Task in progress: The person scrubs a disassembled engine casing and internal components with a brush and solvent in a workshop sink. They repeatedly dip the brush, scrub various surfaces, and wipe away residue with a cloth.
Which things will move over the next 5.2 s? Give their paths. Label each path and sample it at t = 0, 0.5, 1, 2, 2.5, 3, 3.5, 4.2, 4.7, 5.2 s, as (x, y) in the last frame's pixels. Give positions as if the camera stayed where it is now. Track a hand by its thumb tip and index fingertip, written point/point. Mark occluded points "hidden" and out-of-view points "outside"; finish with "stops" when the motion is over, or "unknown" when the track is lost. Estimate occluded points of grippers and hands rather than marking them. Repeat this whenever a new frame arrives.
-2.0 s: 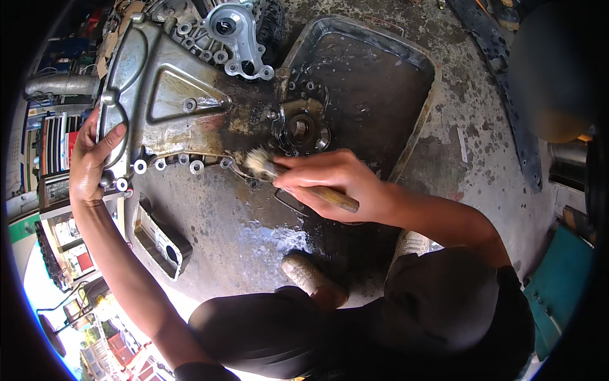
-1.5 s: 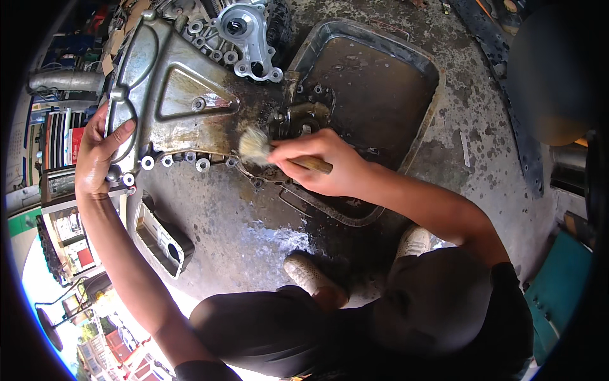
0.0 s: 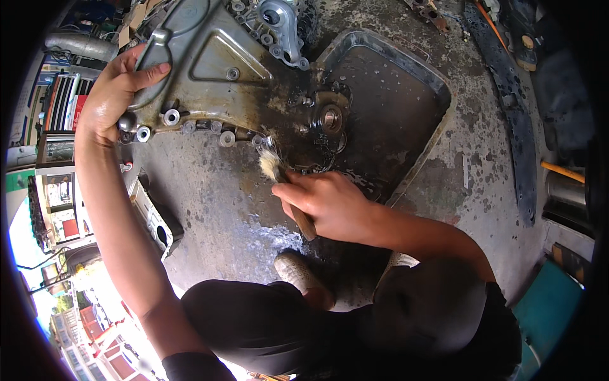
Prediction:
wooden-handled brush: (288, 192) (391, 149) (322, 155) (337, 158) (392, 133) (327, 177) (340, 158) (308, 171) (288, 119) (312, 116)
left hand: (167, 64)/(169, 47) (166, 68)/(169, 51) (178, 48)/(176, 44) (173, 54)/(174, 38) (159, 69)/(165, 55) (159, 62)/(161, 51) (158, 67)/(163, 53) (161, 65)/(166, 52) stops
right hand: (294, 205)/(282, 194) (381, 148)/(377, 145) (314, 155)/(301, 145) (338, 164)/(331, 151) (386, 144)/(381, 134) (328, 182)/(319, 164) (326, 176)/(316, 159) (307, 169)/(299, 167) (293, 127)/(282, 123) (305, 131)/(295, 127)

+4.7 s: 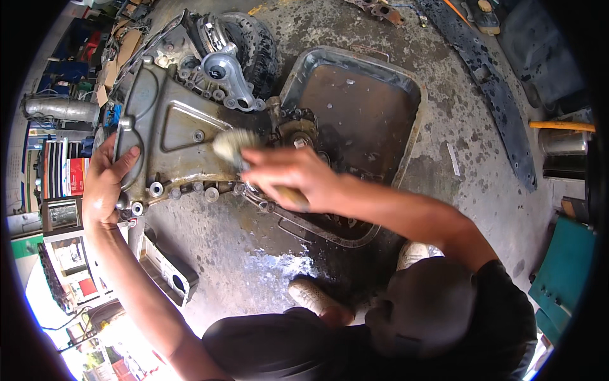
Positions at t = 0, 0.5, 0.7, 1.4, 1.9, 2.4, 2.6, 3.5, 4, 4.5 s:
metal engine timing cover: (199, 136) (201, 135) (207, 129) (206, 132) (204, 133) (211, 127) (210, 124) (207, 128) (205, 149) (204, 129)
wooden-handled brush: (259, 169) (279, 162) (273, 140) (257, 154) (252, 171) (251, 129) (285, 208) (287, 178) (226, 122) (381, 92)
left hand: (138, 148)/(139, 133) (135, 147)/(136, 129) (138, 142)/(140, 122) (140, 144)/(141, 125) (142, 147)/(143, 126) (145, 138)/(147, 119) (145, 134)/(149, 114) (146, 130)/(150, 112) (134, 106)/(151, 108) (119, 117)/(131, 124)
right hand: (266, 175)/(254, 174) (277, 177)/(266, 177) (275, 163)/(267, 163) (265, 173)/(254, 170) (260, 177)/(246, 172) (258, 158)/(246, 148) (282, 212)/(269, 207) (275, 186)/(269, 185) (201, 145)/(190, 142) (377, 97)/(375, 93)

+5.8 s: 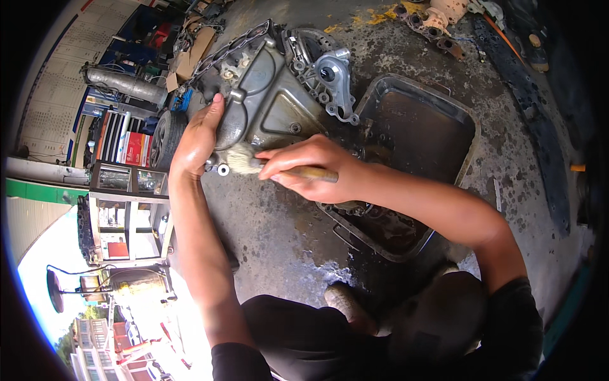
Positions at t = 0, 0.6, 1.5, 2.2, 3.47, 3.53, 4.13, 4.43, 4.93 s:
metal engine timing cover: (295, 128) (293, 132) (303, 86) (288, 139) (294, 135) (295, 137) (296, 138) (297, 133) (267, 140)
wooden-handled brush: (281, 168) (431, 104) (250, 122) (330, 51) (403, 101) (401, 97) (459, 146) (470, 166) (470, 166)
left hand: (218, 93)/(233, 106) (217, 107)/(229, 115) (244, 131)/(245, 122) (229, 138)/(229, 123) (233, 134)/(232, 119) (234, 134)/(235, 119) (230, 134)/(228, 115) (229, 129)/(222, 108) (196, 133)/(187, 115)
right hand: (280, 172)/(270, 171) (421, 109)/(419, 105) (259, 126)/(248, 118) (312, 57)/(308, 52) (362, 113)/(357, 109) (363, 101)/(359, 98) (424, 176)/(416, 162) (429, 186)/(420, 173) (502, 201)/(504, 201)

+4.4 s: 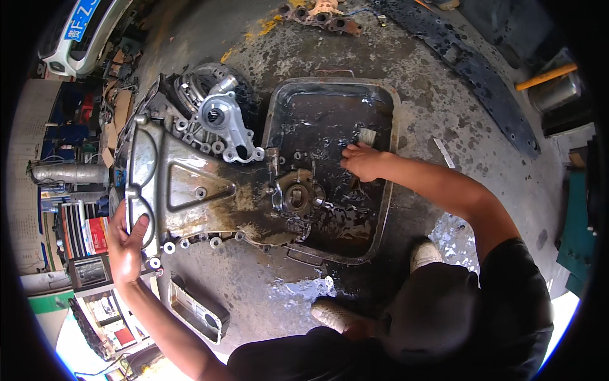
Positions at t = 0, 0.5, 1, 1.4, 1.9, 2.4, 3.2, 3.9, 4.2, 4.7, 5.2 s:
metal engine timing cover: (201, 192) (186, 204) (192, 205) (198, 203) stops
thin metal scraper blade: (444, 153) (438, 150) (424, 115) (324, 133) (252, 127) (224, 136) (222, 141) (226, 141) (228, 147) (228, 143) (222, 118)
left hand: (141, 218)/(130, 198) (122, 228)/(111, 212) (127, 234)/(112, 216) (139, 232)/(127, 208) (140, 229)/(128, 207) (142, 229)/(130, 205) (141, 228)/(128, 205) (139, 227)/(125, 203) (141, 227)/(128, 203) (141, 230)/(127, 208) (141, 231)/(130, 209)
right hand: (362, 175)/(348, 166) (447, 152)/(450, 151) (428, 126)/(430, 120) (340, 132)/(334, 128) (267, 130)/(261, 122) (237, 137)/(239, 133) (232, 140)/(238, 136) (235, 141)/(241, 137) (240, 147)/(246, 143) (236, 145)/(241, 143) (231, 119)/(234, 115)

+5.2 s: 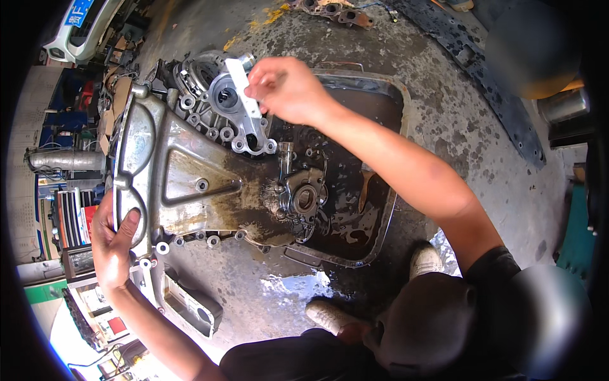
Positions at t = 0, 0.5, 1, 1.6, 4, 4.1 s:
metal engine timing cover: (202, 185) (206, 184) (203, 183) (203, 187) (189, 190) (188, 194)
wooden-handled brush: (365, 181) (365, 181) (365, 181) (365, 181) (370, 155) (371, 155)
thin metal scraper blade: (244, 88) (272, 95) (296, 113) (328, 135) (444, 145) (444, 145)
left hand: (135, 212)/(125, 186) (140, 215)/(128, 182) (138, 205)/(130, 178) (138, 211)/(128, 182) (122, 219)/(98, 192) (122, 220)/(98, 194)
right hand: (248, 95)/(251, 92) (290, 94)/(284, 94) (311, 86)/(262, 99) (345, 117)/(324, 115) (343, 168)/(339, 164) (340, 168)/(336, 163)

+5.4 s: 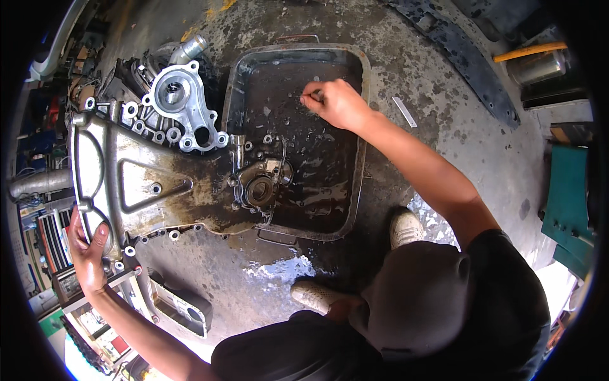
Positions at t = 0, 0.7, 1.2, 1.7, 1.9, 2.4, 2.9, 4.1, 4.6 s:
metal engine timing cover: (156, 189) (153, 193) (153, 195) (151, 202) (151, 199) (146, 202) (142, 208) (136, 210) (140, 206)
wooden-handled brush: (317, 96) (280, 132) (288, 120) (312, 113) (300, 141) (315, 205) (317, 133) (324, 141) (324, 141)
left hand: (100, 225)/(78, 205) (99, 230)/(76, 210) (101, 232)/(78, 212) (99, 237)/(77, 219) (98, 234)/(78, 216) (95, 235)/(77, 218) (92, 242)/(77, 225) (86, 241)/(70, 227) (87, 235)/(72, 218)
right hand: (310, 103)/(313, 101) (275, 139)/(269, 138) (289, 131)/(277, 125) (306, 118)/(302, 121) (293, 132)/(286, 140) (305, 203)/(301, 205) (311, 136)/(304, 123) (410, 111)/(415, 107) (406, 115)/(411, 112)

